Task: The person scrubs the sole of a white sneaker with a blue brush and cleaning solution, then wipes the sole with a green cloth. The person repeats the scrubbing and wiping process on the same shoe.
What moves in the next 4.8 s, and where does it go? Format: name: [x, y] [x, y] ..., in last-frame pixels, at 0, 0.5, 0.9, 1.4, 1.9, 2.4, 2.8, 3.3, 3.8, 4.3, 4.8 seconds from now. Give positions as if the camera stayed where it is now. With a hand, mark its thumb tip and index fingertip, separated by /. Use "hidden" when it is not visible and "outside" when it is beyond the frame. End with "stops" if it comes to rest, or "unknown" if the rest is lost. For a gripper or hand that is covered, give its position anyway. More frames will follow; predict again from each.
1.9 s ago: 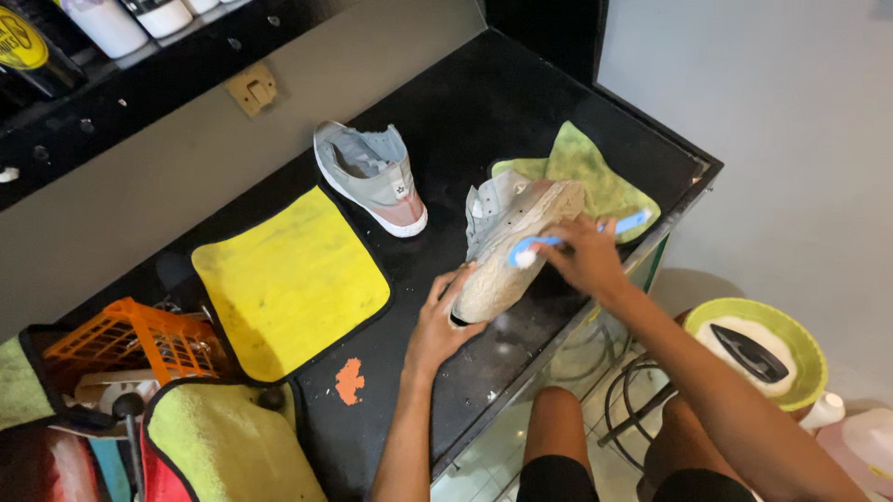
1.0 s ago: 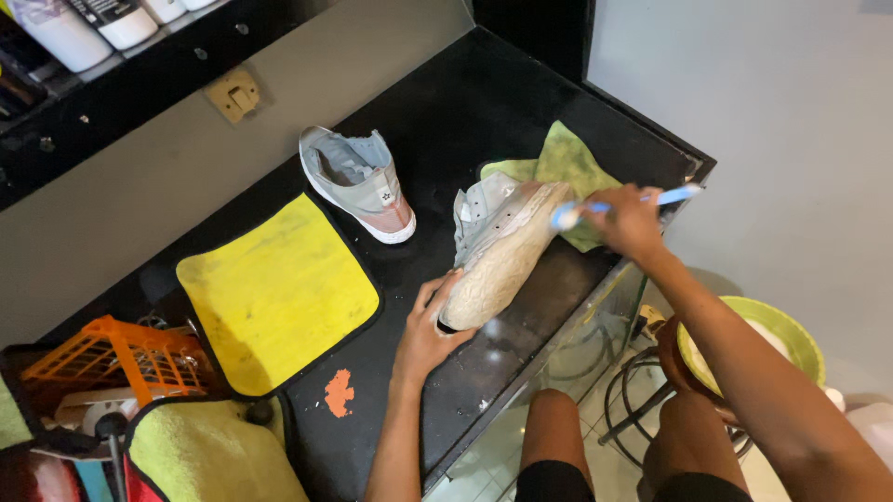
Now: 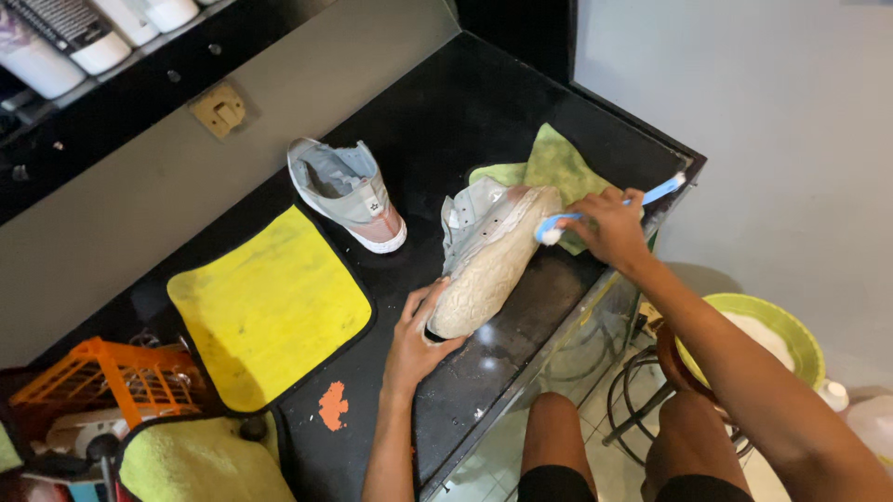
blue long-handled brush: [611, 208] [612, 203] [597, 213] [619, 188] [606, 201] [608, 203] [609, 188] [603, 203] [590, 236] [584, 241] [554, 255]
right hand: [562, 223]/[568, 214] [560, 214]/[569, 210] [550, 233]/[556, 222] [567, 203]/[575, 194] [560, 223]/[560, 211] [560, 222]/[564, 212] [563, 194]/[567, 186] [538, 216]/[552, 209] [541, 248]/[548, 238] [529, 255]/[539, 247] [504, 266]/[513, 259]

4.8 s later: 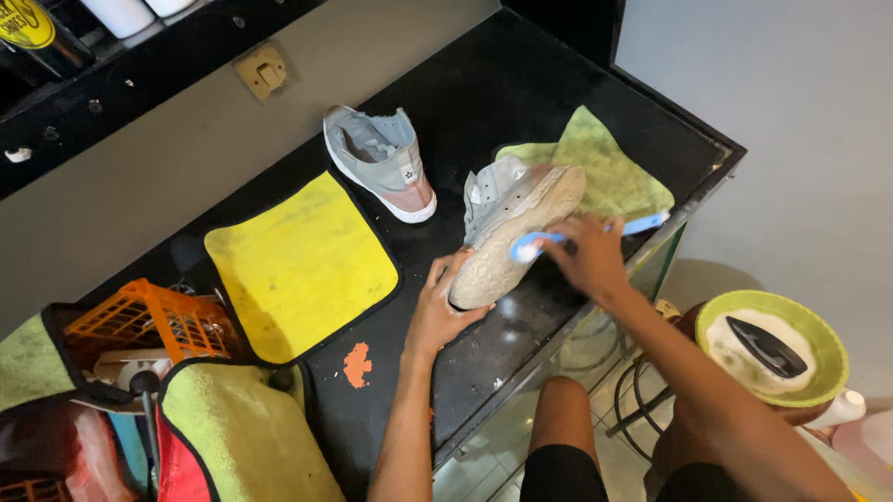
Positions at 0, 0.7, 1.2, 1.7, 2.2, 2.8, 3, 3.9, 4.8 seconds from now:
blue long-handled brush: [589, 236] [587, 268] [579, 252] [534, 268] [584, 220] [559, 233] [625, 205] [659, 187] [635, 198]
right hand: [537, 243]/[546, 238] [532, 277]/[541, 270] [518, 270]/[533, 261] [474, 293]/[488, 282] [521, 233]/[533, 225] [501, 246]/[514, 239] [571, 209]/[578, 204] [608, 191]/[613, 183] [587, 212]/[592, 205]

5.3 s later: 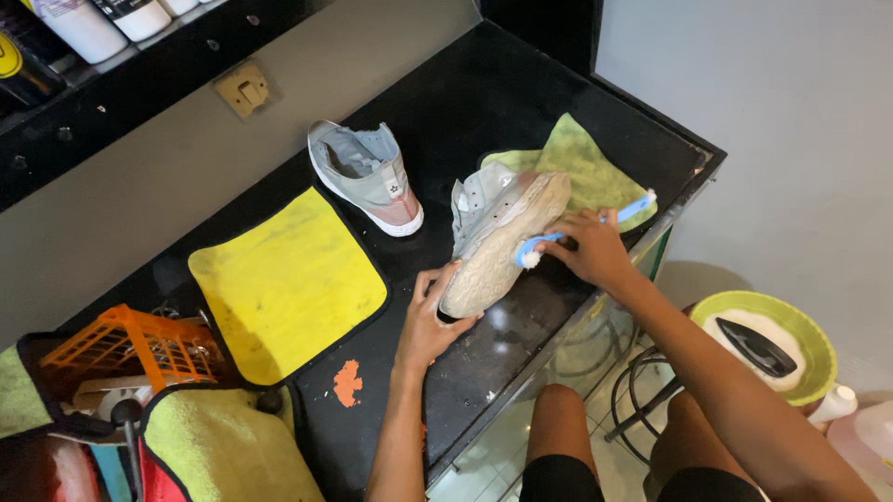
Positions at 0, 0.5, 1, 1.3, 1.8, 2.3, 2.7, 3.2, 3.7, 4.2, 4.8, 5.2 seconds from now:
grey and pink sneaker with white sole: [501, 240] [505, 243] [514, 238] [513, 242] [509, 238] [511, 240] [501, 235] [498, 245] [491, 252] [483, 244] [481, 246] [487, 240]
blue long-handled brush: [586, 230] [574, 254] [817, 358] [808, 395] [793, 400] [788, 391] [780, 391] stops
green cleaning cloth: [580, 170] [580, 170] [580, 170] [580, 170] [580, 170] [580, 170] [577, 175] [574, 162] [638, 146] [509, 247] [506, 245] [471, 282]
left hand: [481, 317]/[459, 261] [483, 318]/[463, 262] [491, 316]/[469, 261] [486, 318]/[466, 264] [484, 318]/[463, 262] [490, 319]/[468, 263] [486, 316]/[462, 264] [477, 322]/[440, 266] [464, 322]/[427, 272] [473, 325]/[418, 266] [475, 334]/[452, 271] [470, 329]/[438, 272]
right hand: [539, 249]/[545, 236] [525, 271]/[534, 261] [774, 338]/[766, 323] [784, 374]/[770, 368] [748, 409]/[758, 379] [758, 372]/[759, 378] [602, 224]/[609, 205] [617, 179]/[621, 188] [712, 112]/[699, 133] [468, 290]/[461, 249] [479, 270]/[477, 228] [467, 322]/[450, 292]

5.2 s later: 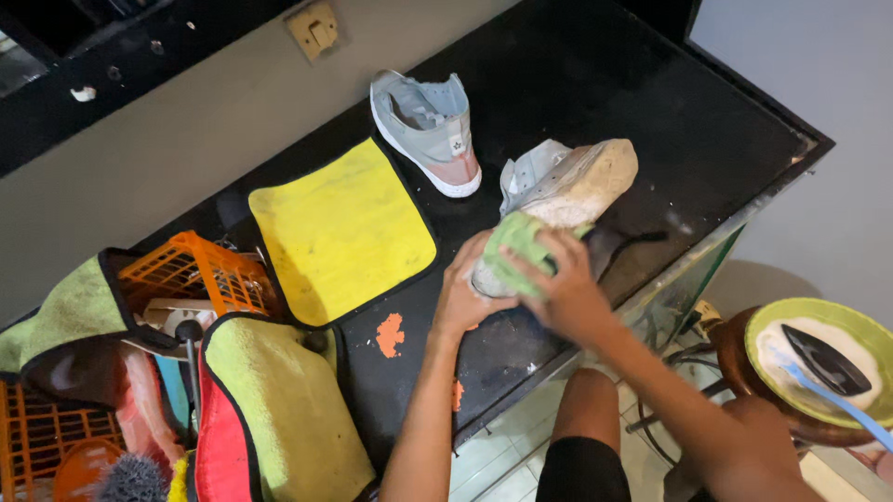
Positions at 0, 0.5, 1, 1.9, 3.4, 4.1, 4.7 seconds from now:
grey and pink sneaker with white sole: [555, 206] [561, 210] [560, 214] [557, 229] [546, 224] stops
green cleaning cloth: [525, 251] [496, 287] [504, 293] [621, 194] [632, 176] [623, 181] [590, 230]
left hand: [524, 297]/[499, 234] [517, 293]/[492, 230] [515, 288]/[492, 229] [532, 302]/[507, 231] [498, 262]/[491, 229] [488, 255]/[482, 224] [491, 259]/[485, 228]
right hand: [520, 290]/[508, 257] [485, 312]/[469, 288] [501, 317]/[481, 298] [622, 206]/[634, 174] [611, 193]/[632, 166] [617, 208]/[627, 179] [587, 255]/[591, 220]

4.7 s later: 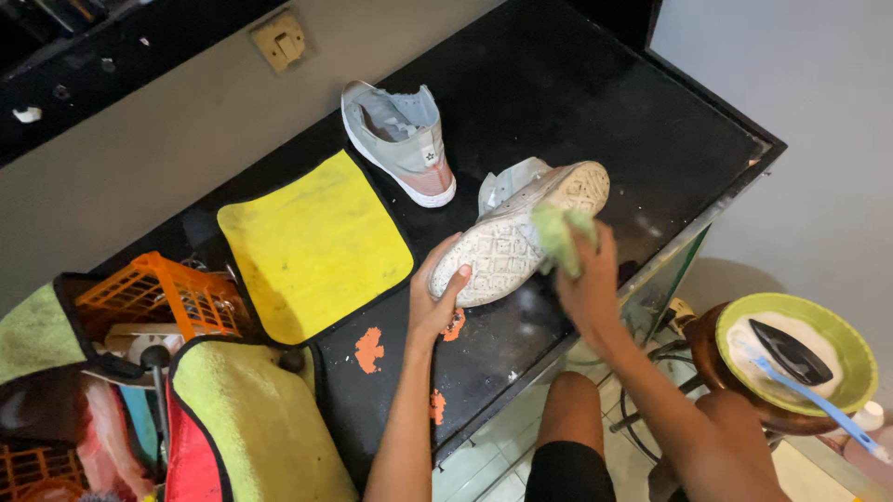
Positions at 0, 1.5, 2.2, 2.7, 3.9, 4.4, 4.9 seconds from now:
grey and pink sneaker with white sole: [516, 230] [515, 219] [527, 217] [530, 220] [550, 224] stops
green cleaning cloth: [564, 236] [509, 244] [505, 245] [501, 250] [498, 254] [492, 253] [500, 253]
left hand: [468, 268]/[460, 237] [466, 269]/[458, 237] [476, 283]/[448, 230] [462, 280]/[442, 229] [509, 281]/[453, 232] [453, 240]/[450, 256] [473, 249]/[465, 234]
right hand: [562, 260]/[565, 225] [496, 271]/[472, 233] [488, 278]/[482, 227] [495, 276]/[481, 221] [505, 252]/[502, 221] [498, 251]/[503, 222] [498, 250]/[497, 231]

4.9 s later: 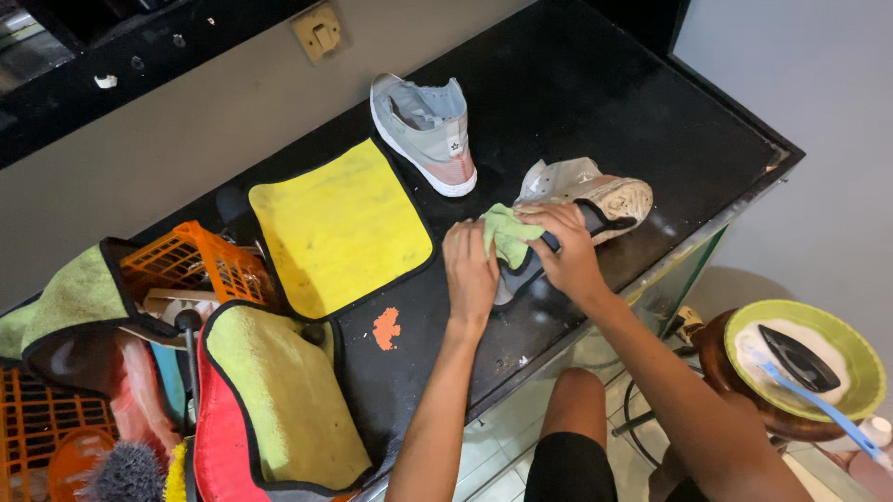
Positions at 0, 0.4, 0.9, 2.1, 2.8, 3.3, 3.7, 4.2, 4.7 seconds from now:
grey and pink sneaker with white sole: [569, 212] [566, 212] [544, 232] [553, 228] [539, 214] [551, 202] [543, 213] [550, 196] [547, 211]
green cleaning cloth: [519, 240] [509, 237] [582, 186] [595, 202] [600, 185] [547, 239] [624, 156] [532, 252] [576, 196]
left hand: [493, 236]/[486, 221] [468, 231]/[458, 200] [510, 256]/[493, 223] [498, 236]/[483, 205] [477, 233]/[477, 222] [476, 233]/[477, 223] [479, 233]/[480, 222] [483, 233]/[484, 221] [487, 235]/[487, 221]
right hand: [517, 237]/[517, 219] [516, 246]/[515, 227] [617, 197]/[607, 159] [583, 225]/[589, 200] [587, 230]/[592, 206] [505, 289]/[496, 255] [592, 171]/[614, 142] [498, 305]/[482, 272] [543, 229]/[551, 203]

